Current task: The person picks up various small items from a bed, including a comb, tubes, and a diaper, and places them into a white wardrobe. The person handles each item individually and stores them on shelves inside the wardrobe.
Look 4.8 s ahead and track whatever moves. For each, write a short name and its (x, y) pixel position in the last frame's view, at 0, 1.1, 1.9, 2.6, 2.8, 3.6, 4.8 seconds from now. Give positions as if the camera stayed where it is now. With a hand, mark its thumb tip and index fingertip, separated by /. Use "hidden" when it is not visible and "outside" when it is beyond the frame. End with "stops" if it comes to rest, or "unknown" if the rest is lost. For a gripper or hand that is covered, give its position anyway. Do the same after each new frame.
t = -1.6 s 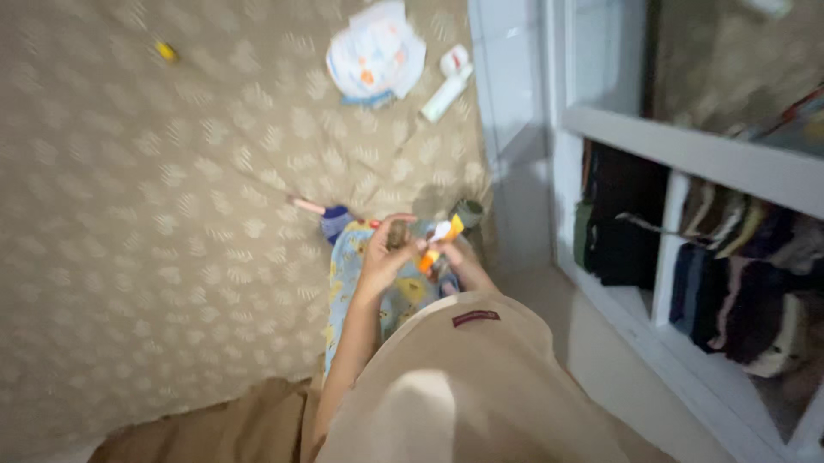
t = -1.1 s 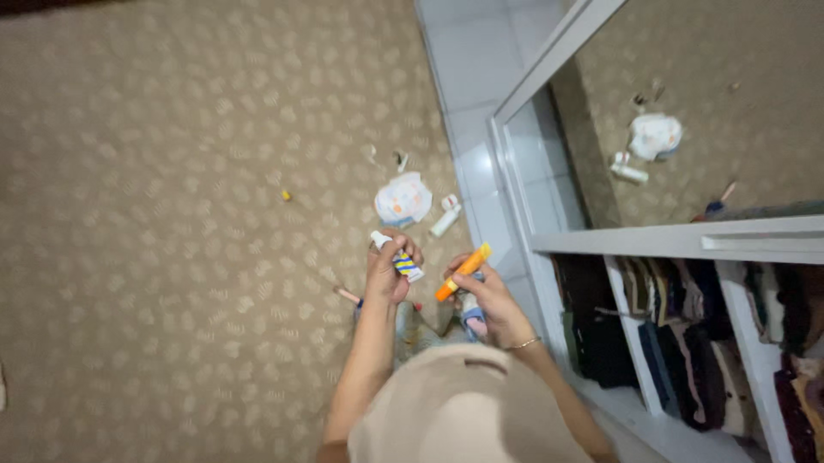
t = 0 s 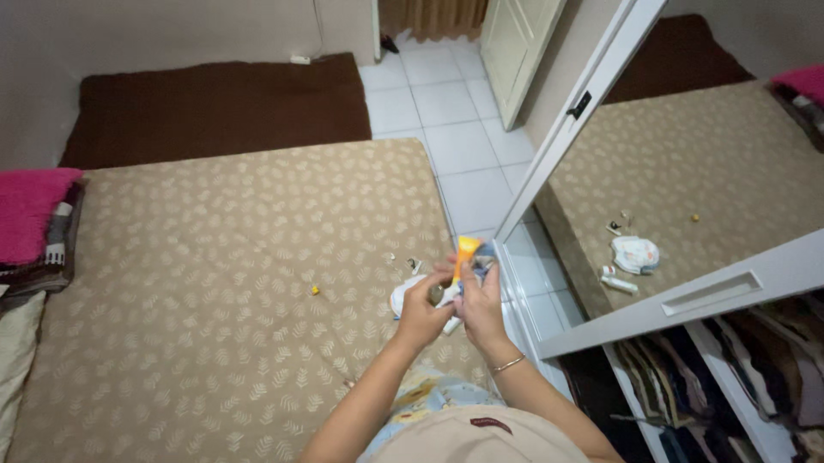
orange tube: (463, 258) (491, 280) (510, 320) (474, 288) (480, 284) (438, 259) (468, 286)
white tube with blue and yellow stripes: (449, 295) (459, 297) (470, 298) (468, 308) (477, 326) (463, 298) (480, 294)
blue patterned cloth: (483, 266) (535, 274) (546, 324) (539, 303) (508, 306) (494, 335) (502, 310)
small glass bottle: hidden (448, 294) (459, 294) (459, 295) (459, 295) (431, 275) (471, 320)
left hand: (458, 302)/(455, 277) (478, 305)/(481, 288) (484, 305)/(497, 296) (464, 273)/(481, 275) (481, 287)/(496, 280) (448, 260)/(457, 256) (454, 276)/(481, 265)
right hand: (469, 261)/(475, 244) (540, 265)/(534, 245) (525, 324)/(520, 317) (537, 291)/(542, 279) (512, 301)/(512, 288) (496, 331)/(493, 317) (489, 308)/(504, 292)

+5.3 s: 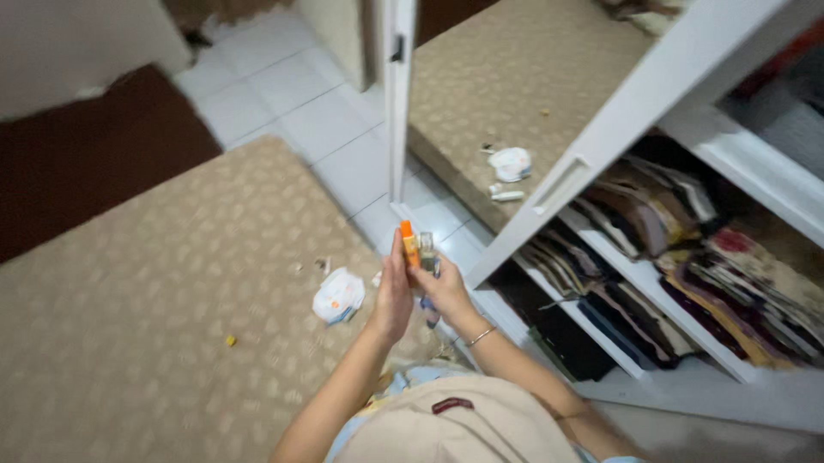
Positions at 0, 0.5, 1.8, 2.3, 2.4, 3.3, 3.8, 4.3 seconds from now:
orange tube: (409, 244) (629, 178) hidden hidden hidden hidden hidden hidden
white tube with blue and yellow stripes: (479, 249) (587, 216) hidden hidden hidden hidden hidden hidden
blue patterned cloth: (429, 306) (572, 244) (453, 291) (393, 308) (387, 314) (391, 343) (422, 387) (451, 417)
small glass bottle: (427, 253) (653, 191) hidden hidden hidden hidden hidden hidden
left hand: (385, 259)/(398, 232) (426, 241)/(448, 219) (303, 310)/(317, 299) (261, 354)/(273, 343) (254, 359)/(266, 348) (253, 451)/(259, 445) (329, 443)/(336, 445) (330, 415)/(328, 422)
right hand: (411, 270)/(411, 257) (614, 193)/(612, 199) (470, 269)/(456, 264) (406, 279)/(387, 275) (396, 287)/(379, 286) (385, 337)/(383, 340) (419, 381)/(417, 386) (450, 419)/(451, 418)

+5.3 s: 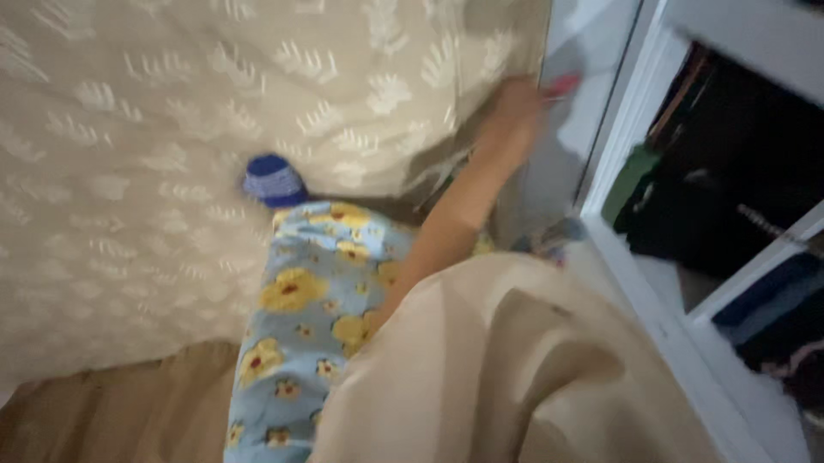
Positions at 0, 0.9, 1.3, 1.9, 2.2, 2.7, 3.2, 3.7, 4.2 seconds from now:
blue patterned cloth: (547, 240) (533, 273) (657, 431) hidden hidden hidden hidden hidden hidden
red tube: (556, 89) (610, 128) outside hidden hidden hidden hidden hidden hidden
left hand: (541, 98)/(537, 99) (587, 155)/(592, 144) (451, 313)/(492, 305) unknown
right hand: (478, 263)/(482, 248) (513, 290)/(520, 277) (632, 460)/(701, 410) unknown

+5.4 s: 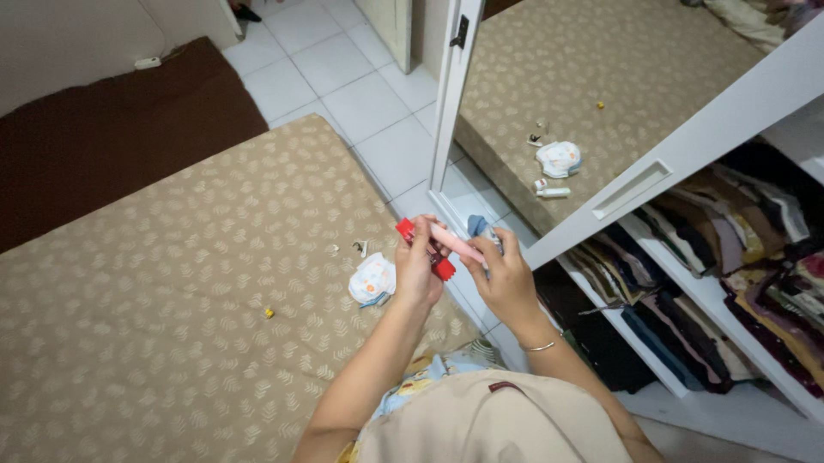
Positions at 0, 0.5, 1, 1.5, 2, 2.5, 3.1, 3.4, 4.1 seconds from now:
blue patterned cloth: (482, 233) (507, 231) (623, 262) (761, 298) (677, 253) (609, 216) (529, 249) (498, 253) (399, 260)
red tube: (425, 250) (477, 244) (543, 253) (815, 255) outside hidden hidden hidden hidden
slim pink tube: (456, 244) (494, 234) (560, 246) outside outside hidden hidden hidden hidden
left hand: (417, 221)/(430, 220) (473, 217)/(488, 216) (547, 229)/(561, 223) (539, 234)/(547, 232) (496, 232)/(502, 230) (397, 263)/(402, 263) (360, 345)/(363, 343) (355, 366)/(359, 363) (324, 332)/(328, 333)
right hand: (463, 258)/(473, 240) (502, 252)/(504, 241) (544, 271)/(545, 261) (805, 259)/(801, 255) outside (596, 232)/(598, 228) (533, 267)/(529, 260) (504, 272)/(499, 267) (404, 277)/(399, 271)

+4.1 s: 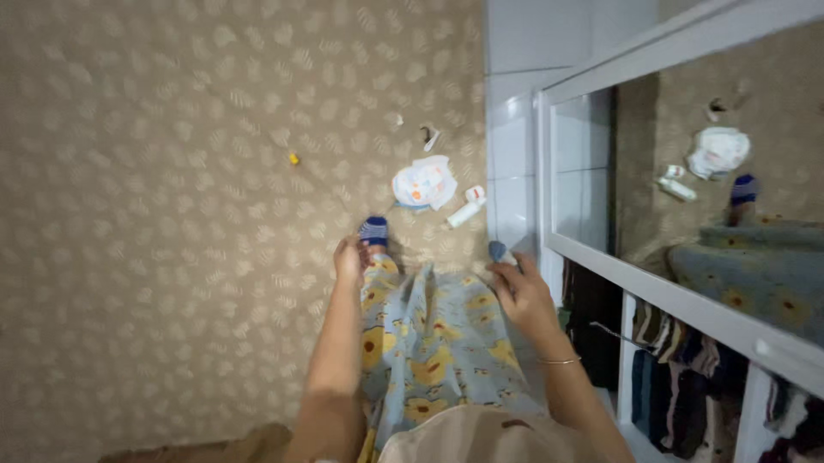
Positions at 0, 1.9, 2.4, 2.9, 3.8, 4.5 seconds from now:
blue patterned cloth: (501, 253) (476, 282) (556, 233) (547, 258) (514, 223) (512, 194)
small yellow toy: (294, 158) hidden hidden hidden (528, 275) (464, 225)
white plastic hook clip: (431, 140) hidden (522, 184) (559, 245) (452, 266) (415, 239)
small black clip: (426, 134) hidden (542, 178) (717, 278) hidden hidden
small white plastic piece: (399, 120) hidden (544, 187) (609, 253) (533, 338) (473, 271)
left hand: (355, 229)/(360, 231) (424, 145)/(418, 138) (499, 218)/(504, 210) (529, 270)/(539, 244) (451, 247)/(476, 225) (451, 211)/(458, 183)
right hand: (496, 279)/(493, 267) (466, 289)/(467, 285) (530, 245)/(533, 233) (550, 245)/(546, 227) (536, 194)/(519, 195) (558, 188)/(536, 188)

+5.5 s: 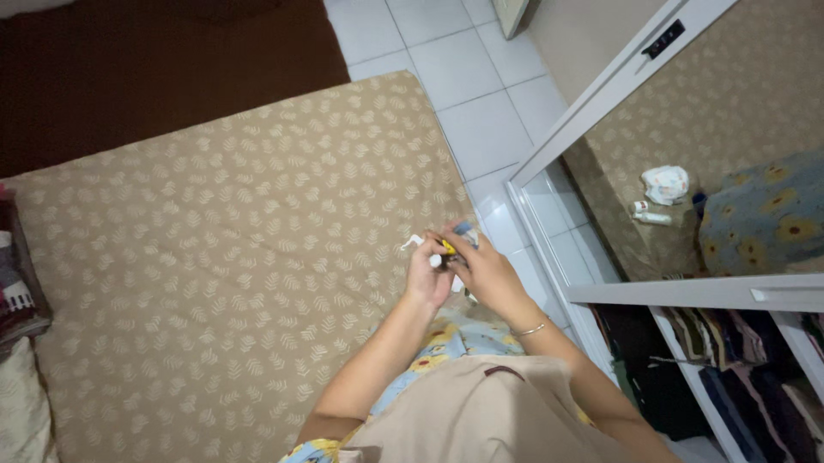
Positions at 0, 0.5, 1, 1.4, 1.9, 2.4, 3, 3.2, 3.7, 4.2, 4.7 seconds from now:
blue patterned cloth: (465, 234) (486, 252) (525, 278) (536, 293) (535, 264) (595, 268) (633, 255) (666, 255) (626, 289) (679, 316) outside
small yellow toy: (448, 246) (486, 221) (538, 247) (548, 262) (522, 258) (558, 253) (596, 263) (608, 266) (612, 275) (676, 303) outside
white plastic hook clip: (422, 248) (405, 237) hidden hidden hidden hidden hidden hidden hidden hidden hidden
small black clip: hidden hidden (418, 175) outside outside hidden hidden hidden hidden hidden hidden
small white plastic piece: hidden hidden hidden hidden hidden (551, 265) (586, 277) (597, 280) (603, 286) outside outside
left hand: (441, 248)/(449, 232) (431, 243)/(423, 231) (420, 203)/(419, 199) (467, 123)/(479, 131) (518, 238)/(535, 243) (549, 225)/(583, 231) (603, 256)/(624, 260) (605, 255)/(624, 260) (599, 251)/(621, 268) (664, 280)/(675, 294) (666, 257)/(679, 265)
right hand: (454, 263)/(449, 230) (481, 233)/(479, 219) (533, 251)/(531, 242) (542, 267)/(543, 256) (519, 270)/(534, 241) (582, 279)/(610, 232) (615, 267)/(626, 251) (651, 258)/(665, 248) (615, 297)/(636, 275) (666, 310)/(684, 293) outside

